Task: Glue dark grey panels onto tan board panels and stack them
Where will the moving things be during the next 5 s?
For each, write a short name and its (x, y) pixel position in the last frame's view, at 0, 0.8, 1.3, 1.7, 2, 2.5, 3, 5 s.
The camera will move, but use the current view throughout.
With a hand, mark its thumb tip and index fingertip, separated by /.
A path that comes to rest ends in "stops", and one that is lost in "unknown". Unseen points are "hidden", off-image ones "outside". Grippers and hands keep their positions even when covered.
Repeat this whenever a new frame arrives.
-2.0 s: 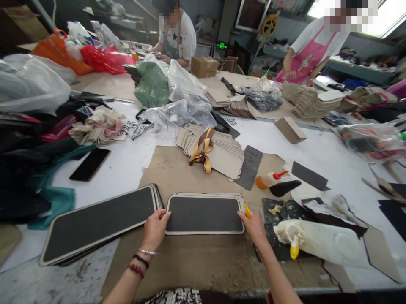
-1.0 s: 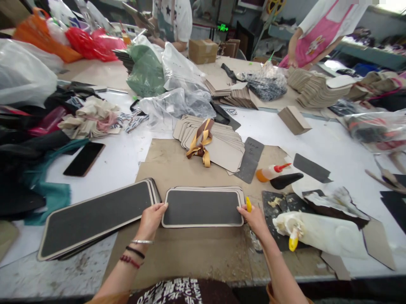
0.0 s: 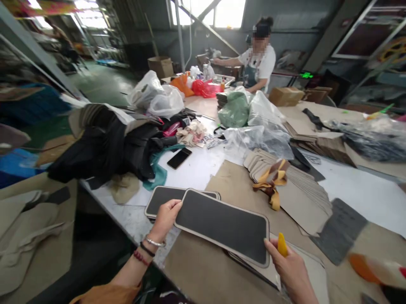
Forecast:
tan board with dark grey panel glued on: (222, 226) (185, 207) (182, 205) (182, 205) (182, 205) (178, 207) stops
yellow-handled glue brush: (282, 248) (225, 209) (224, 208) (224, 207) (225, 207) (224, 217) (288, 259) outside
left hand: (184, 203)/(186, 204) (151, 195)/(154, 198) (150, 195)/(153, 198) (151, 196)/(153, 199) (150, 197)/(153, 199) (150, 198)/(151, 200) (179, 217)/(179, 207) unknown
right hand: (267, 240)/(269, 248) (215, 206)/(220, 213) (215, 208)/(219, 213) (216, 208)/(217, 210) (216, 205)/(217, 210) (214, 206)/(216, 217) (298, 250)/(288, 254) outside

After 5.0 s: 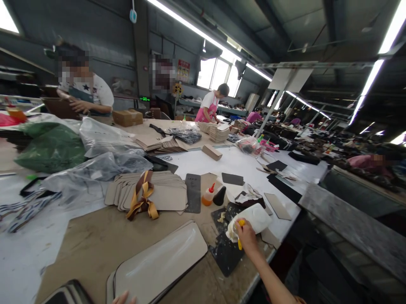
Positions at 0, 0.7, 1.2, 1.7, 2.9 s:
yellow-handled glue brush: (240, 232) (191, 249) (140, 267) (199, 225) (146, 283)

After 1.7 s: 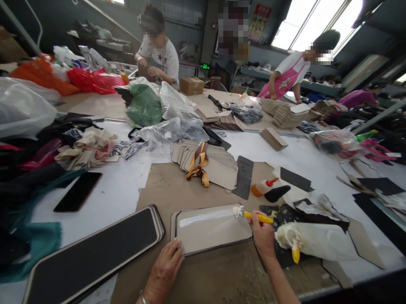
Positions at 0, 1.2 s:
yellow-handled glue brush: (253, 215) (201, 238)
right hand: (253, 213)/(252, 215) (205, 235)/(207, 234)

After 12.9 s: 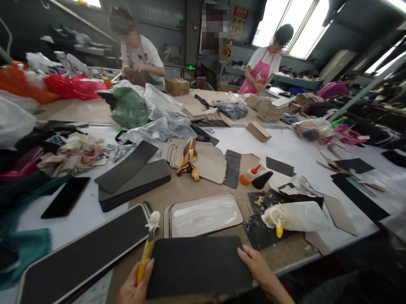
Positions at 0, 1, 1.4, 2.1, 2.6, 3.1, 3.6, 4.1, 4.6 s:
yellow-handled glue brush: (148, 247) (176, 211) (176, 211) (177, 211) (178, 212) (178, 211) (168, 212) (175, 224) (172, 222)
dark grey panel: (198, 266) (205, 212) stops
left hand: (154, 259)/(153, 257) (175, 221)/(172, 228) (176, 220)/(172, 229) (176, 221)/(172, 229) (176, 222)/(172, 230) (176, 221)/(171, 230) (171, 221)/(169, 232) (176, 236)/(172, 226) (175, 235)/(170, 224)
right hand: (238, 249)/(238, 258) (232, 202)/(237, 210) (232, 201)/(237, 209) (231, 202)/(237, 209) (231, 200)/(237, 208) (232, 202)/(237, 207) (236, 207)/(240, 212) (234, 206)/(238, 209) (232, 205)/(237, 210)

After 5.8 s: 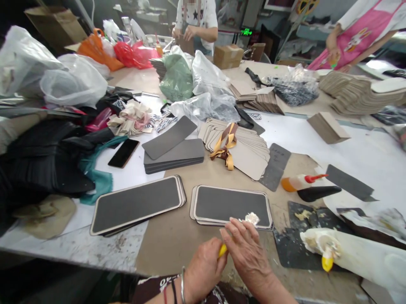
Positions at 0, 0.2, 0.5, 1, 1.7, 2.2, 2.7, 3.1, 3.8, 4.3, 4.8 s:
yellow-handled glue brush: (228, 243) (244, 245) (279, 218) (279, 216) (273, 213) (273, 212) (229, 198) (189, 186) (178, 186) (231, 197) (230, 197)
tan board panel: (232, 206) (232, 206) (230, 207) (232, 208) (229, 207) (228, 206) (203, 206) (142, 205) (132, 205) stops
dark grey panel: (232, 206) (232, 206) (232, 207) (234, 207) (229, 206) (229, 205) (202, 206) (139, 206) (131, 205) stops
left hand: (224, 253)/(226, 257) (218, 240)/(213, 235) (201, 204)/(195, 203) (201, 201)/(196, 204) (200, 201)/(197, 207) (200, 196)/(198, 200) (155, 201)/(157, 206) (81, 219)/(92, 222) (77, 220)/(83, 220) (178, 227)/(184, 222) (199, 223)/(207, 217)
right hand: (230, 239)/(219, 233) (251, 239)/(243, 235) (275, 219)/(273, 223) (271, 215)/(272, 219) (264, 213)/(266, 219) (265, 213)/(267, 219) unknown

